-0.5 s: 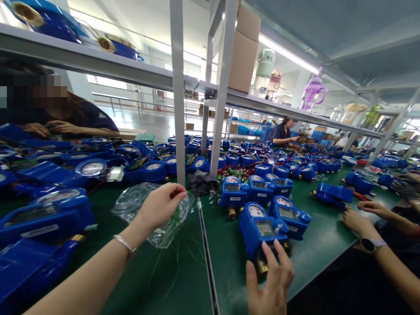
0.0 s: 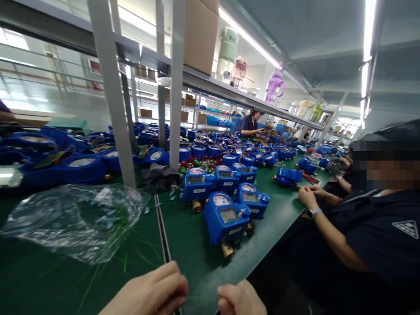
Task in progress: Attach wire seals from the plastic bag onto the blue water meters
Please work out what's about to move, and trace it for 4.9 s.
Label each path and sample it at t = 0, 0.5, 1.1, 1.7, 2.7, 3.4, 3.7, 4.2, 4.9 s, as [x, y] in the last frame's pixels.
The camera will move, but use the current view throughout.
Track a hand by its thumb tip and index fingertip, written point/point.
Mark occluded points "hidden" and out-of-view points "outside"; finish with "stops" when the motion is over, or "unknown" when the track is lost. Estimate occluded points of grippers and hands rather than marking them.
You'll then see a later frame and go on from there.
light blue seal with green wire: hidden hidden [220, 231] [222, 235] [213, 243] [213, 262] [223, 252] [217, 253] [214, 258]

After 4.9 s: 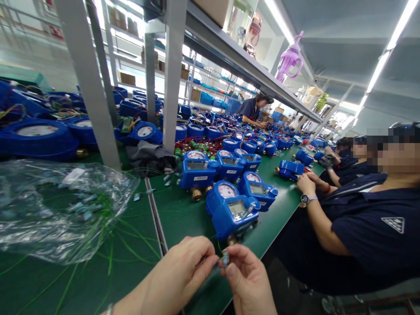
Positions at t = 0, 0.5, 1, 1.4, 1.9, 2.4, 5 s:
light blue seal with green wire: [225, 260] [224, 259] [226, 257] [222, 258] [219, 259] [218, 258] [207, 268]
left hand: [215, 257]/[213, 268] [215, 258]/[214, 270] [214, 257]/[212, 269] [213, 257]/[211, 269] [220, 259]/[223, 258] [220, 256]/[220, 271] [210, 249]/[202, 274]
right hand: [228, 269]/[229, 252] [229, 265]/[227, 251] [231, 263]/[229, 249] [227, 269]/[226, 252] [224, 269]/[233, 241] [222, 269]/[216, 262] unknown

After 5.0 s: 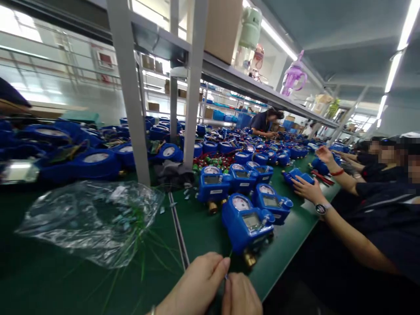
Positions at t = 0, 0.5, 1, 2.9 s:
light blue seal with green wire: [226, 277] [226, 268] [228, 265] [234, 245]
left hand: [228, 257]/[222, 282] [230, 249]/[227, 271] [230, 247]/[226, 269] [240, 234]/[233, 246]

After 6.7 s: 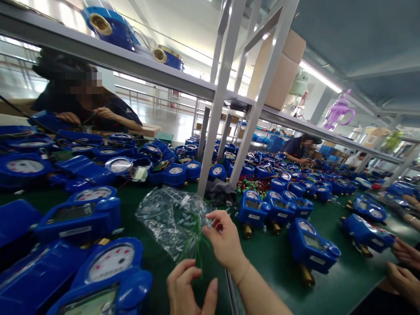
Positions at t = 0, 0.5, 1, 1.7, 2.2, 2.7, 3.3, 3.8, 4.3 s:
blue water meter: [313, 247] [313, 247] [313, 247] [314, 258] [280, 264] [279, 252] [283, 250] stops
light blue seal with green wire: [211, 223] [321, 277] hidden hidden hidden outside [315, 280] [312, 280] [310, 277]
right hand: [208, 228]/[208, 219] [317, 279]/[311, 269] outside outside unknown

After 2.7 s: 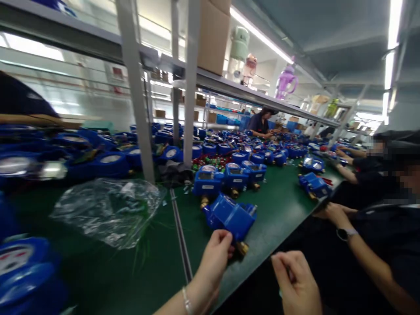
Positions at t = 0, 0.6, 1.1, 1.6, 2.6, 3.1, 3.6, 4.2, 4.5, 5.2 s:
light blue seal with green wire: [272, 257] [249, 230] [246, 232] [245, 229] [241, 228] [244, 228] [254, 249] [254, 257] [252, 257] [251, 257]
left hand: [232, 234]/[233, 238] [237, 235]/[239, 242] [238, 238]/[240, 244] [239, 240]/[242, 244] [238, 240]/[241, 241] [233, 254]/[235, 263] unknown
right hand: [277, 264]/[275, 265] [253, 230]/[252, 232] [247, 228]/[251, 232] [247, 226]/[251, 230] [243, 226]/[247, 228] [256, 234]/[244, 223] [260, 241]/[261, 242] [260, 246]/[260, 248] [257, 246]/[257, 249] [256, 247]/[257, 249]

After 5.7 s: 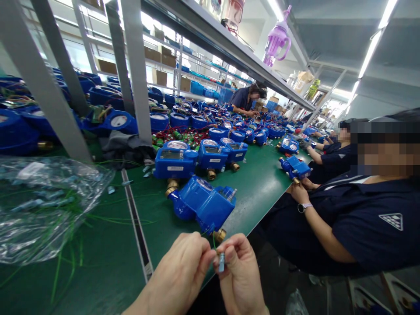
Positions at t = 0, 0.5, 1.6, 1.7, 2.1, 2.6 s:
left hand: [210, 254]/[208, 267] [212, 257]/[210, 270] [213, 259]/[209, 272] [213, 261]/[209, 273] [213, 263]/[210, 275] [218, 264]/[212, 275]

